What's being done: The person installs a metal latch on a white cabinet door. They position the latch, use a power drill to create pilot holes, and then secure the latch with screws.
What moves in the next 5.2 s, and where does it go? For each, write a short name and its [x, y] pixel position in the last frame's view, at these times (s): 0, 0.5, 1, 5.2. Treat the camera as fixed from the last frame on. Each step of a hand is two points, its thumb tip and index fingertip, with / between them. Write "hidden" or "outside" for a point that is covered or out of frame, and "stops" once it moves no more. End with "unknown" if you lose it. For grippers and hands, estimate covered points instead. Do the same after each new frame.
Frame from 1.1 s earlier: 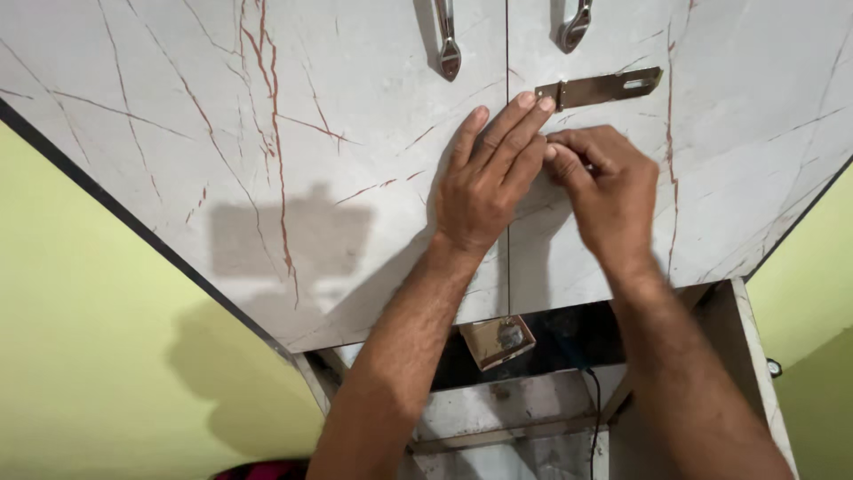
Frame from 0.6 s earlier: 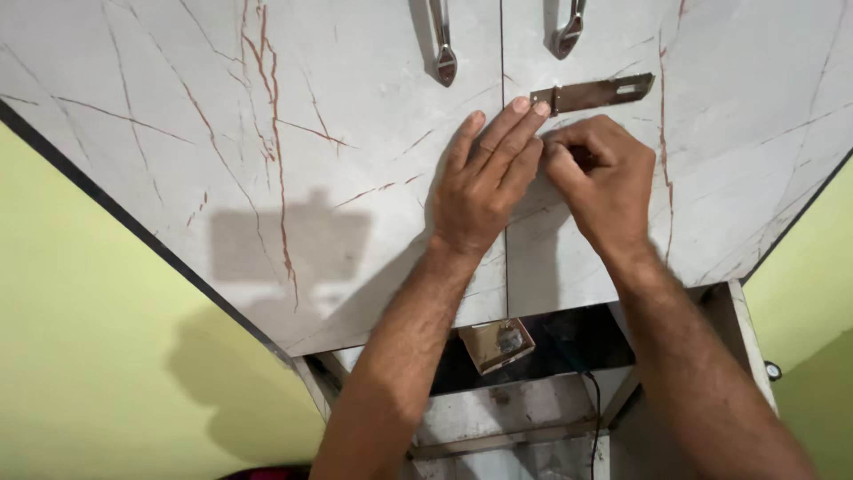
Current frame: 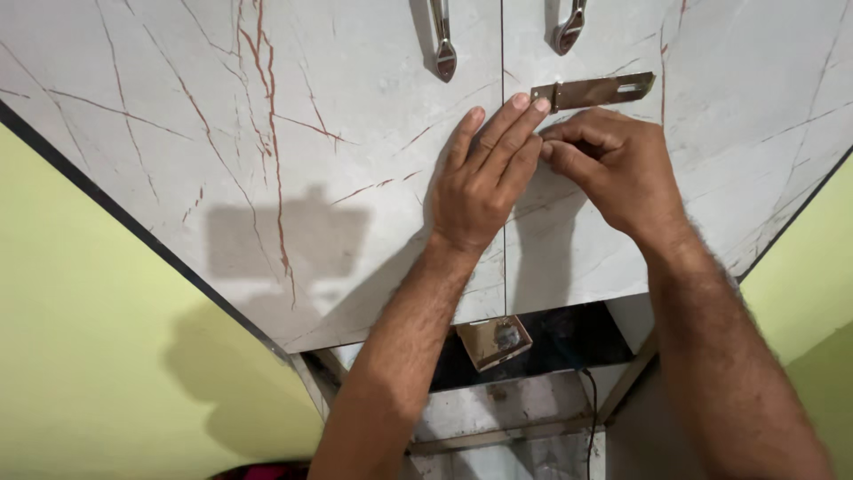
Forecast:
left hand: [531, 145]/[535, 146] [530, 143]/[536, 142] [536, 119]/[533, 84] unknown
right hand: [547, 149]/[548, 141] [553, 137]/[559, 135] [558, 135]/[566, 132] [547, 355]/[555, 337]

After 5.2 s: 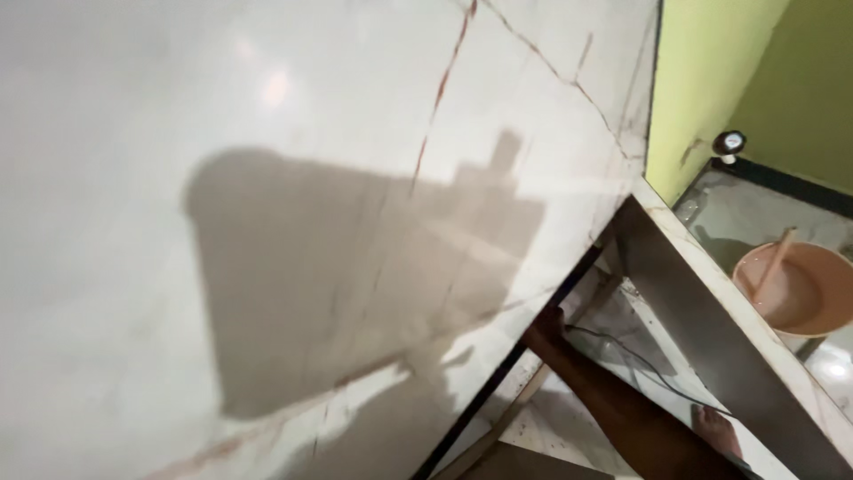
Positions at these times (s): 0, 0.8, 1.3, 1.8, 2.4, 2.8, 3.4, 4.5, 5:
dark teal corded power drill: hidden [525, 338] outside hidden hidden hidden hidden hidden hidden
right hand: [520, 321]/[514, 295] [547, 365]/[530, 320] outside unknown

